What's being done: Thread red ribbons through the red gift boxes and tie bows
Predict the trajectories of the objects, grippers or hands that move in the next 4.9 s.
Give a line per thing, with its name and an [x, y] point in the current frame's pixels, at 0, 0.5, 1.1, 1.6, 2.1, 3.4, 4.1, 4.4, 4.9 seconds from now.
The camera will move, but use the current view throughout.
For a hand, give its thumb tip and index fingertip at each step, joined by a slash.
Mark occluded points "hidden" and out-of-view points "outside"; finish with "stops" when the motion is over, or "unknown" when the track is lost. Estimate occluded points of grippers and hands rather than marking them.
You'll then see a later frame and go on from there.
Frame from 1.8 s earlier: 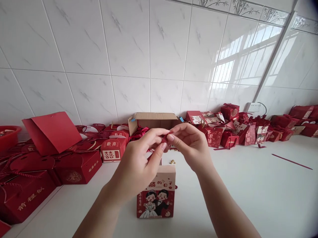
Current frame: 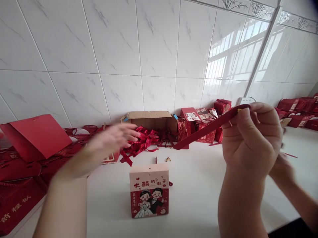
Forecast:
wedding couple gift box: [150, 192] [147, 152] [148, 159] [148, 159] [147, 160] [138, 179] [142, 177] [145, 174] [144, 172]
red ribbon strap: [211, 126] [196, 134] [153, 161] [152, 162] [151, 162] [123, 202] [127, 191] stops
small gold fastener: [239, 110] [218, 116] hidden hidden hidden hidden [149, 178] [151, 180] [150, 183]
left hand: [122, 146]/[131, 132] [145, 138]/[134, 119] [145, 132]/[142, 138] [145, 135]/[145, 137] [145, 135]/[143, 140] [128, 163]/[137, 163] [143, 173]/[154, 167] [146, 174]/[158, 170] [144, 176]/[157, 171]
right hand: [239, 112]/[249, 110] [217, 118]/[223, 115] [162, 138]/[159, 141] [162, 139]/[159, 142] [162, 139]/[159, 141] [153, 185]/[159, 185] [154, 189]/[163, 192] [155, 187]/[163, 191] [156, 191]/[161, 195]

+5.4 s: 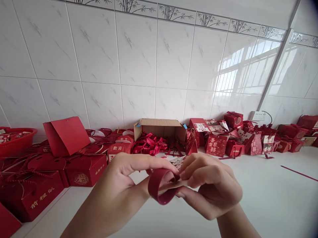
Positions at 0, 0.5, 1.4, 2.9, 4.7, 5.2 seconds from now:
wedding couple gift box: [176, 168] [174, 158] [176, 157] [201, 162] [232, 158] [232, 158]
plain red gift box: [7, 221] [7, 221] [7, 221] [7, 221] [7, 221] [73, 232]
red ribbon strap: [159, 188] [164, 192] [173, 201] hidden hidden hidden
red ribbon strap: [177, 191] [177, 191] [177, 191] [177, 191] [180, 151] [192, 180]
bent red ribbon strap: hidden hidden hidden [170, 172] [182, 134] [190, 173]
left hand: [172, 177]/[181, 187] [164, 183]/[182, 175] [167, 175]/[186, 180] [155, 139]/[148, 121] unknown
right hand: [180, 189]/[187, 192] [181, 176]/[188, 171] [185, 174]/[182, 167] [203, 142]/[212, 148] [186, 134]/[183, 134] [192, 165]/[190, 165]

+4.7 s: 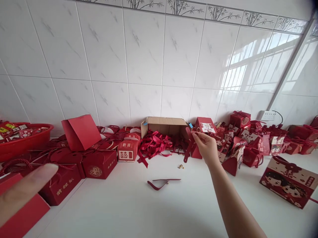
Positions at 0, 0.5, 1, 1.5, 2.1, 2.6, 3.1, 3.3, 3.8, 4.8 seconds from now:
plain red gift box: [20, 208] [72, 214] [112, 219] [144, 190] [150, 183] stops
red ribbon strap: [157, 188] [157, 188] [157, 188] [162, 187] [203, 196] [180, 193] [180, 194] [171, 192] [168, 196] [171, 198]
red ribbon strap: [188, 151] [197, 177] [193, 188] stops
bent red ribbon strap: [189, 134] [195, 170] stops
small gold fastener: hidden hidden hidden hidden [185, 209] [178, 210] [178, 213] [175, 207] hidden hidden
right hand: [193, 134]/[190, 134] [197, 164]/[195, 163] [185, 183]/[179, 180] [173, 183]/[169, 185] [187, 211]/[186, 204] [180, 214]/[176, 206] [180, 216]/[177, 213] [179, 209]/[174, 207] [183, 216]/[172, 209] [177, 197]/[175, 202]

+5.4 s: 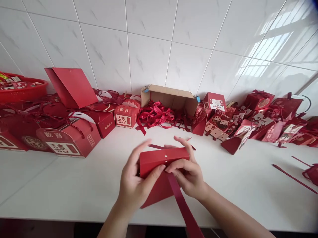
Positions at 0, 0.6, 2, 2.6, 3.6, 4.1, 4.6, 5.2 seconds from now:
plain red gift box: [161, 173] [163, 183] [172, 173] [166, 180] [168, 177] [168, 178] [166, 175] [162, 170]
red ribbon strap: [183, 205] [174, 206] [174, 208] [163, 204] [163, 206] [163, 208] [165, 205] [167, 205]
left hand: [161, 163]/[150, 143] [161, 172]/[164, 171] [159, 199]/[185, 195] [161, 191]/[171, 192] [169, 192]/[174, 200] [166, 199]/[171, 208] [160, 190]/[171, 194] [158, 192]/[165, 198]
right hand: [171, 169]/[167, 174] [176, 174]/[169, 177] [177, 220]/[184, 217] [175, 215]/[185, 221] [178, 214]/[184, 214] [179, 213]/[184, 212] [173, 193]/[176, 182] [174, 193]/[171, 189]

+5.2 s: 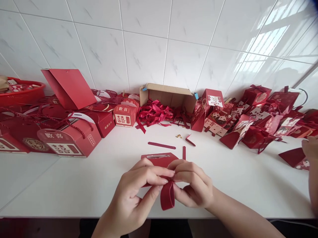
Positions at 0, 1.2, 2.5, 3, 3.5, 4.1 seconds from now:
plain red gift box: [161, 165] [208, 118] [218, 129] stops
plain red gift box: [69, 88] [69, 88] [69, 88] hidden hidden [152, 149]
left hand: [159, 185]/[165, 189] [145, 155]/[126, 137] [73, 131]/[24, 131] unknown
right hand: [174, 186]/[171, 181] [210, 125]/[220, 119] [163, 160]/[157, 159] [171, 146]/[169, 145] [182, 138]/[179, 138] [182, 135]/[179, 133]

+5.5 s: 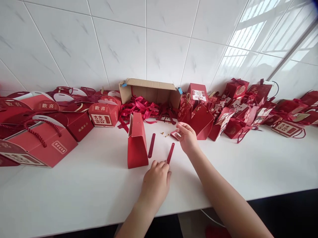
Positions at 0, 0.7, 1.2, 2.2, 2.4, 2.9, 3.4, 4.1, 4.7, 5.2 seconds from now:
plain red gift box: [137, 141] [137, 141] [137, 141] [137, 141] [137, 141] [137, 141] [137, 141] [137, 140] [142, 160] [144, 166]
red ribbon strap: [170, 153] [169, 170] [142, 161] [140, 165] [138, 168] [141, 162] [150, 160] [148, 168] [160, 165] [151, 163]
small gold fastener: hidden [170, 129] [157, 152] [152, 154] [151, 155] [149, 154] [153, 147] [156, 146] [159, 145] [156, 149]
left hand: [167, 172]/[171, 174] [160, 171]/[164, 174] [150, 161]/[153, 156] [149, 162]/[155, 160] [148, 163]/[155, 162] [147, 165]/[153, 160] [152, 165]/[152, 156] [143, 141]/[127, 138] [126, 147]/[114, 139] [134, 152]/[127, 151]
right hand: [177, 125]/[178, 125] [171, 128]/[172, 127] [157, 153]/[158, 152] [154, 154]/[153, 154] [152, 155]/[151, 156] [151, 155]/[150, 152] [155, 147]/[154, 147] [156, 147]/[155, 147] [162, 147]/[161, 148] [161, 150]/[156, 152]

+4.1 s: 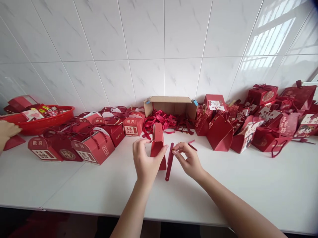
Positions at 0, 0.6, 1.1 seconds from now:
plain red gift box: [158, 145] [163, 163] [164, 167]
red ribbon strap: [169, 167] [179, 164] [174, 162]
left hand: [164, 146]/[153, 142] [152, 149]/[143, 143] [158, 153]/[153, 152]

